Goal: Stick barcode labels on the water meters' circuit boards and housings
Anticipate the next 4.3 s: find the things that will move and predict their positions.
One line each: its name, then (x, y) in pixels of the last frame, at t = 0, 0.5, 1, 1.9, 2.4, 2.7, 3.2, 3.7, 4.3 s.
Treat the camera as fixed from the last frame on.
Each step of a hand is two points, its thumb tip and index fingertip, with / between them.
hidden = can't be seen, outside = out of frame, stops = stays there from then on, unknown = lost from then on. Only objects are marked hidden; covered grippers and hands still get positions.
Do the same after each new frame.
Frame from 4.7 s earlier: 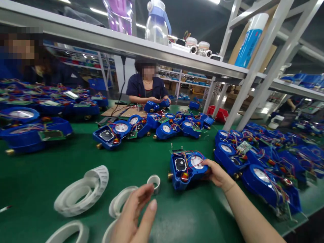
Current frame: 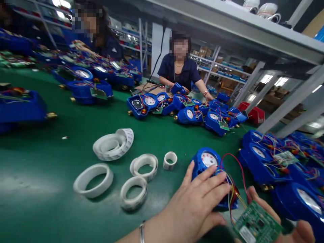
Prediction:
small barcode label roll: (134, 193) (134, 193) (134, 193) outside outside outside (113, 201) stops
thick barcode label roll: (144, 167) (144, 167) (144, 167) (144, 167) (144, 167) (144, 167) (148, 170) (146, 201) (150, 221)
left hand: (221, 227)/(230, 190) (167, 226)/(184, 209) (75, 221)/(92, 207) outside outside outside (78, 201)/(88, 186) outside/(125, 235) outside/(146, 233)

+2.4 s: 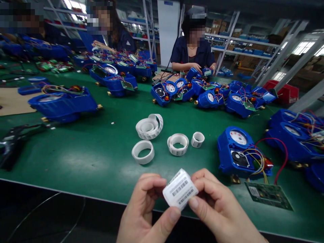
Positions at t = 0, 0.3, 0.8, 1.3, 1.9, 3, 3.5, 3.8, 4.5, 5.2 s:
small barcode label roll: (180, 190) (177, 185) (157, 162) stops
thick barcode label roll: (178, 144) (178, 144) (178, 143) (183, 161) (189, 173) (197, 178) (198, 175) (198, 175) (197, 175) (197, 177)
left hand: (173, 204)/(163, 187) (166, 200)/(158, 184) (134, 160)/(137, 151) (173, 187)/(175, 179) (193, 184)/(191, 177) (195, 176)/(193, 168) (196, 172)/(188, 165) (197, 171)/(188, 165) (199, 174)/(183, 172) (201, 167)/(184, 164)
right hand: (188, 199)/(186, 207) (187, 194)/(182, 200) (180, 162)/(167, 150) (190, 172)/(187, 179) (201, 192)/(199, 195) (222, 176)/(218, 195) (228, 173)/(221, 188) (230, 174)/(222, 186) (230, 174)/(223, 189) (227, 172)/(221, 193)

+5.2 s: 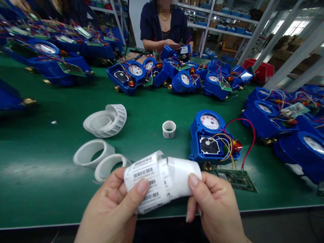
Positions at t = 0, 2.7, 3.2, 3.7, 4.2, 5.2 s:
thick barcode label roll: (160, 181) hidden (159, 197) (155, 180) (166, 194) (156, 199)

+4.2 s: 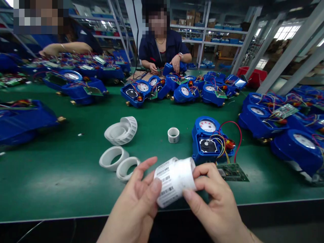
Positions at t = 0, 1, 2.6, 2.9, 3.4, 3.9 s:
thick barcode label roll: (174, 181) (167, 183) (168, 179) (166, 179) (160, 179) (157, 179)
left hand: (163, 174)/(154, 161) (166, 175)/(148, 165) (179, 187)/(173, 180) (177, 192)/(175, 180) (168, 199)/(169, 185) (167, 195)/(167, 180)
right hand: (189, 190)/(190, 197) (193, 191)/(191, 183) (190, 184)/(185, 180) (188, 186)/(183, 182) (187, 186)/(181, 182) (185, 188)/(184, 188)

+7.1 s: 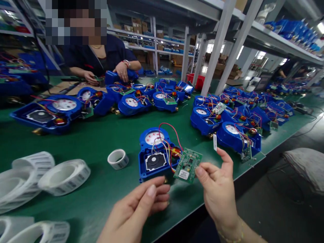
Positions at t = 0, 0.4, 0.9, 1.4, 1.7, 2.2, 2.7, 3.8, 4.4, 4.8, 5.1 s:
green circuit board: (188, 165) (190, 149) (193, 150) (191, 150) (191, 150) (191, 150) (190, 150) (176, 136) (190, 160) (189, 156) (188, 154)
white barcode label: (215, 142) (206, 118) (205, 171) (198, 170) (199, 170) (199, 169) (200, 169) (191, 203) (228, 148) (228, 145) (190, 174)
left hand: (155, 187)/(163, 184) (185, 164)/(189, 174) (186, 163)/(187, 173) (186, 162)/(189, 177) (186, 162)/(189, 175) (185, 162)/(187, 170) (185, 162)/(186, 170) (159, 145)/(163, 153) (177, 166)/(177, 173) (149, 162)/(147, 157) (150, 163)/(153, 161)
right hand: (198, 167)/(215, 152) (194, 148)/(207, 125) (213, 166)/(218, 177) (200, 165)/(210, 174) (199, 163)/(210, 173) (199, 162)/(213, 173) (200, 163)/(214, 172) (199, 203)/(201, 202) (196, 179)/(226, 156) (192, 164)/(225, 155) (194, 189)/(198, 181)

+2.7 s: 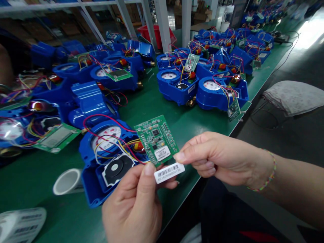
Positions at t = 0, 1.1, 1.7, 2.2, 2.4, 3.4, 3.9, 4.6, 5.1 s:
blue water meter: (111, 161) (111, 161) (111, 161) (113, 168) (115, 166) (107, 168) (112, 172) (119, 177) (121, 175)
green circuit board: (157, 140) (116, 137) (156, 157) (162, 146) (160, 144) hidden hidden (158, 135) (162, 138)
white barcode label: (170, 173) (171, 220) (202, 125) (205, 115) (161, 178) (94, 116) hidden outside (121, 188)
left hand: (152, 163)/(158, 170) (84, 167)/(97, 176) (139, 178)/(143, 184) (98, 185)/(104, 172) (105, 182)/(113, 174) (118, 176)/(122, 171) unknown
right hand: (165, 165)/(193, 163) (182, 215)/(185, 211) (170, 185)/(203, 139) (167, 156)/(202, 136) (175, 192)/(172, 188) (62, 209)/(54, 157) unknown

